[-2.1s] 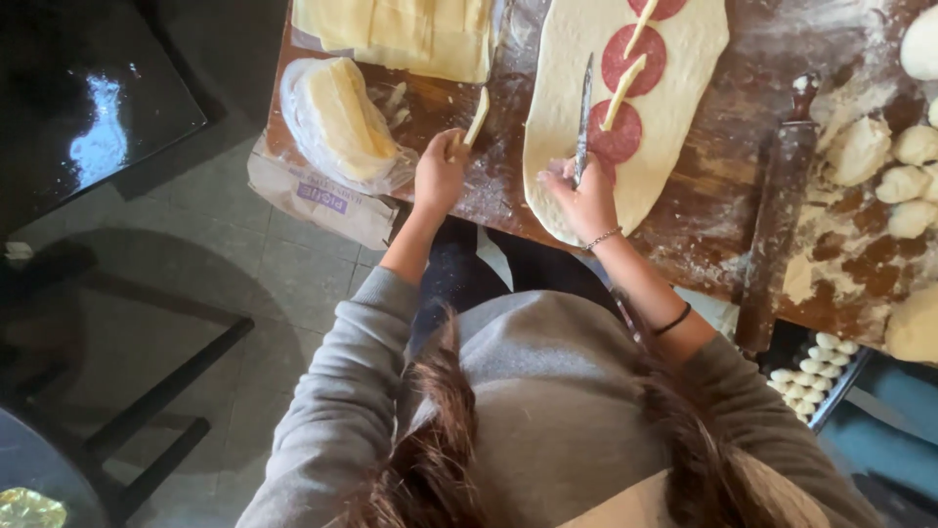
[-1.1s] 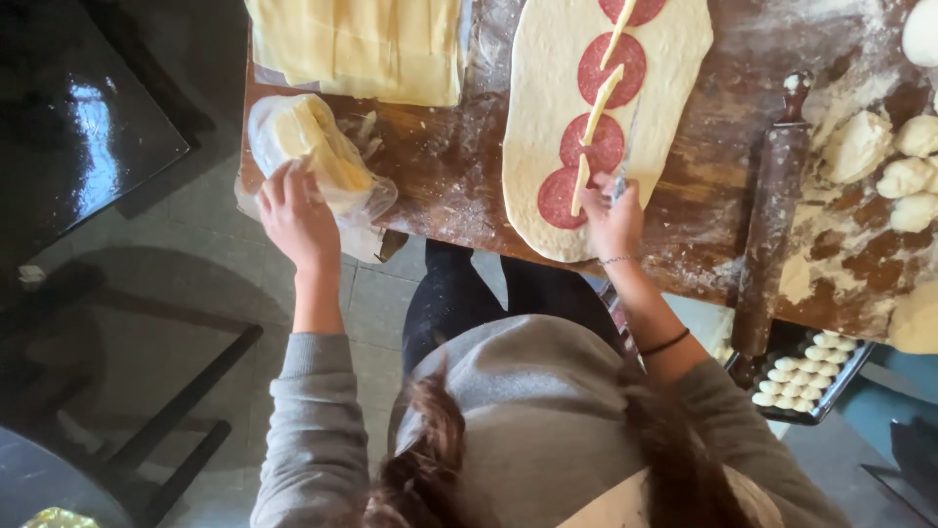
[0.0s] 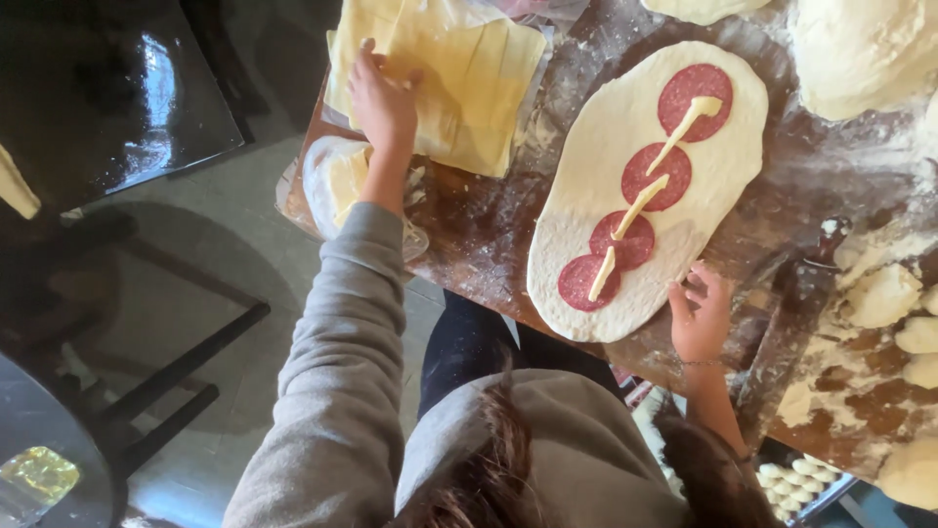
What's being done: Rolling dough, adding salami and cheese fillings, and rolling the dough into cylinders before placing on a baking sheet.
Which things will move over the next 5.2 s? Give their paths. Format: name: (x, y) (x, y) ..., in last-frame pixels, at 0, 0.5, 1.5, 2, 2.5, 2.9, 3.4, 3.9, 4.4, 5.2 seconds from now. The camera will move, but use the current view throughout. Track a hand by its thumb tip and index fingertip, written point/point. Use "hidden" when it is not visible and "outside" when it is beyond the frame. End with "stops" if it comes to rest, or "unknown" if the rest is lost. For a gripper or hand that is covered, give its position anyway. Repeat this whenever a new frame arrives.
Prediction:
yellow cheese slice: (399, 56) (429, 49) (644, 198) (632, 163) stops
yellow cheese slice: hidden hidden hidden hidden hidden hidden hidden (436, 122) (659, 290) (618, 272)
dough with salami filling: (648, 191) (648, 191) (648, 191) (648, 191) (648, 191) (648, 191) (648, 191) (648, 191) (648, 191) (643, 221)
left hand: (421, 74)/(373, 36) (411, 43)/(399, 38) (492, 230)/(474, 207) (413, 49)/(361, 27) (398, 37)/(378, 32) (385, 43)/(377, 39) (357, 42)/(354, 46) (384, 110)/(398, 110) (641, 243)/(640, 246) (582, 279)/(558, 269)
right hand: (671, 284)/(695, 266) (644, 266)/(658, 246) (685, 187)/(715, 168) (667, 224)/(690, 203) (647, 228)/(656, 212) (628, 231)/(632, 216) (618, 232)/(622, 216) (602, 252)/(638, 208) (675, 308)/(673, 292) (655, 136)/(658, 102)

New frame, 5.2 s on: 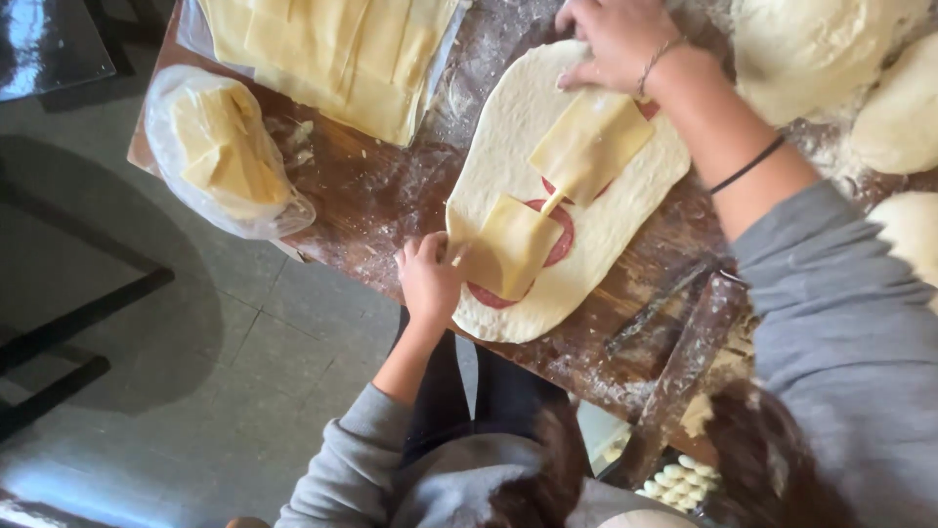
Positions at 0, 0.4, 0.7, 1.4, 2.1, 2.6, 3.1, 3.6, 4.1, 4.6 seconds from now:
yellow cheese slice: (591, 144) (542, 125) hidden hidden hidden hidden hidden hidden hidden hidden
dough with salami filling: (564, 194) (552, 174) (565, 173) (585, 172) (611, 181) (646, 175) (661, 174) (688, 179) (679, 186) (674, 172)
left hand: (469, 250)/(443, 236) (512, 326)/(522, 305) (502, 305)/(488, 278) (546, 328)/(555, 289) (566, 303)/(537, 255) (582, 340)/(604, 312) (592, 361)/(607, 339) (559, 314)/(550, 284) (550, 293)/(531, 270) (585, 315)/(566, 311)
right hand: (560, 80)/(568, 35) (643, 80)/(641, 76) (631, 80)/(623, 61) (657, 116)/(643, 114) (674, 133)/(640, 115) (708, 151)/(695, 131) (646, 209)/(630, 175) (564, 299)/(560, 261) (543, 313)/(565, 280) (606, 291)/(583, 285)

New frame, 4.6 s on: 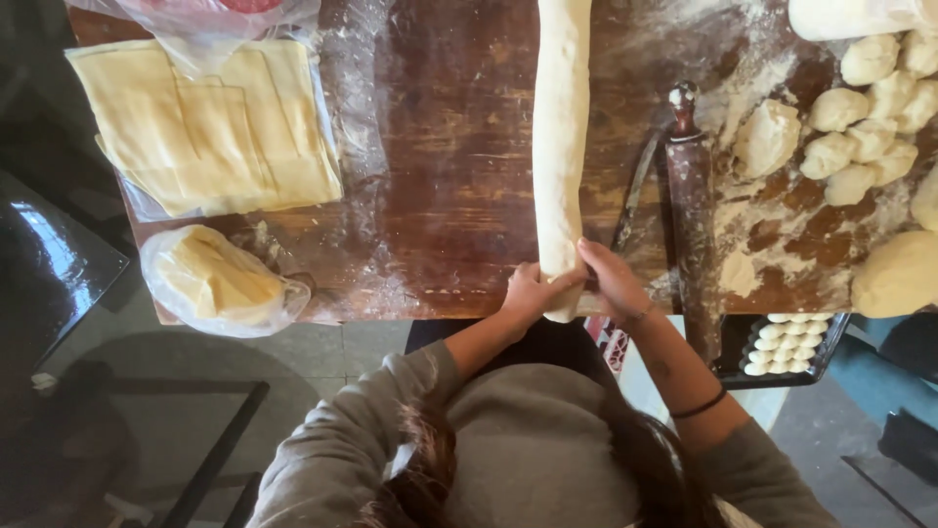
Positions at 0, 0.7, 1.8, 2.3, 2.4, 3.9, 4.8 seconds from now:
dough with salami filling: (558, 139) (565, 141) (312, 427) (147, 377) (130, 349) outside outside
left hand: (579, 273)/(568, 275) (613, 7)/outside (106, 355)/(114, 326) outside/(2, 309) outside (97, 259)/(104, 257) (107, 287)/(95, 290)
right hand: (589, 241)/(570, 245) (596, 214)/(543, 206) (350, 473)/(350, 468) (101, 440)/(134, 444) (82, 404)/(115, 419) (139, 262)/(150, 246) (173, 311)/(192, 294)

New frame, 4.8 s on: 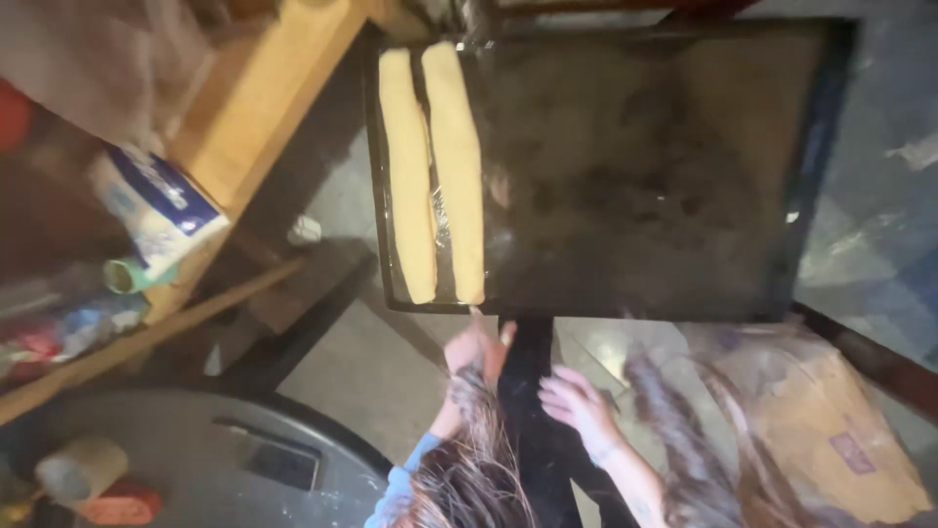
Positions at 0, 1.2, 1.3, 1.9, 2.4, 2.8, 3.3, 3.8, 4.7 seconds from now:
left hand: (515, 328)/(473, 313) outside outside outside outside outside outside outside outside
right hand: (563, 387)/(559, 371) outside outside outside outside outside outside outside outside

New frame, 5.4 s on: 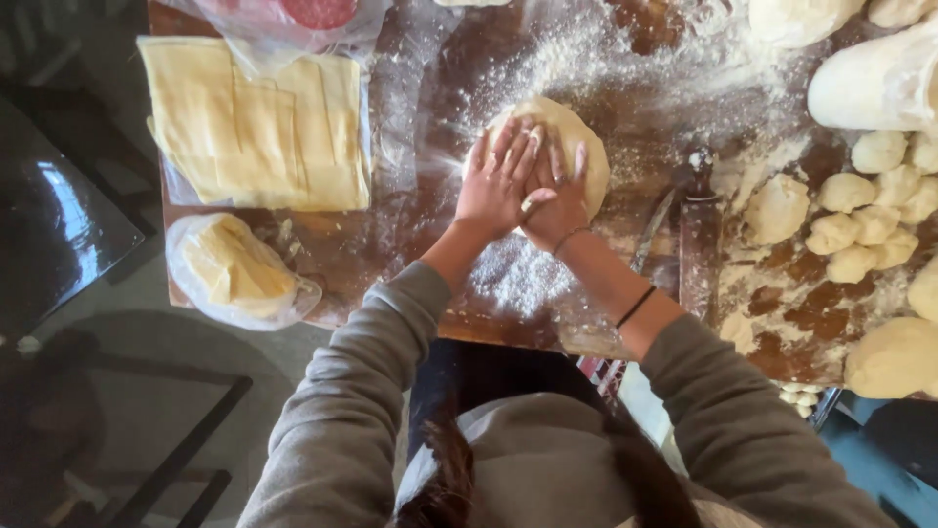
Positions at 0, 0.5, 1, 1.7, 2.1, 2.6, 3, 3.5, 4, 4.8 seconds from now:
knife with dark handle: (648, 235) (648, 235) (648, 235) (498, 238) (401, 240) (320, 226) (318, 208) stops
plain piece of dough: (545, 161) (548, 183) (603, 113) (543, 183) stops
wooden rolling pin: (699, 279) (699, 279) (699, 279) (699, 279) (699, 279) (599, 267) (562, 244) (556, 130) (562, 110) (539, 258)
left hand: (557, 192)/(536, 131) (582, 186)/(610, 120) (559, 103)/(586, 41) (511, 313)/(503, 284) (442, 271)/(448, 280) (346, 260)/(320, 255) (455, 275)/(412, 224) (472, 93)/(401, 19) unknown
right hand: (509, 187)/(518, 135) (559, 216)/(587, 197) (616, 132)/(650, 100) (603, 311)/(627, 298) (626, 347)/(673, 324) (630, 335)/(664, 315) (596, 273)/(618, 234) (670, 90)/(719, 43) (715, 31)/outside (619, 281)/(664, 239)

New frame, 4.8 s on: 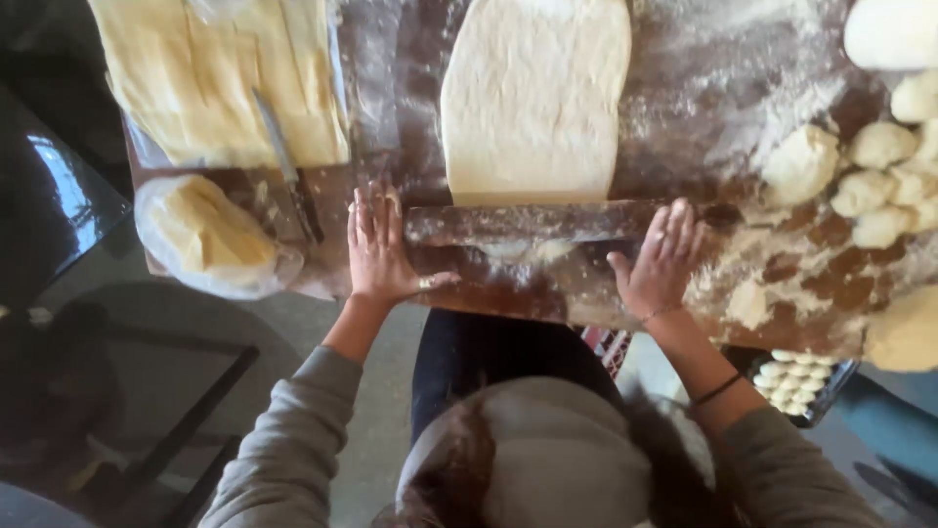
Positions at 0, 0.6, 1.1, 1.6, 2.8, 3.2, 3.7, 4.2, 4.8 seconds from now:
plain piece of dough: (533, 110) (533, 110) (533, 110) (533, 110) (533, 110) (512, 115) (485, 120) (663, 193) (577, 185)
wooden rolling pin: (531, 223) (519, 245) (530, 27) outside (550, 342) (711, 268) (752, 268) stops
left hand: (454, 275)/(387, 188) (407, 226)/(383, 193) (446, 58)/outside outside (460, 316)/(401, 223) (570, 40)/outside (531, 72)/(545, 24) (661, 69)/(706, 55) (409, 123)/(451, 90)
right hand: (617, 248)/(671, 197) (619, 263)/(651, 222) (667, 80)/(736, 32) outside (593, 338)/(619, 300) (643, 352)/(676, 355) (519, 196)/(548, 177) (637, 331)/(653, 297) (556, 305)/(601, 285)

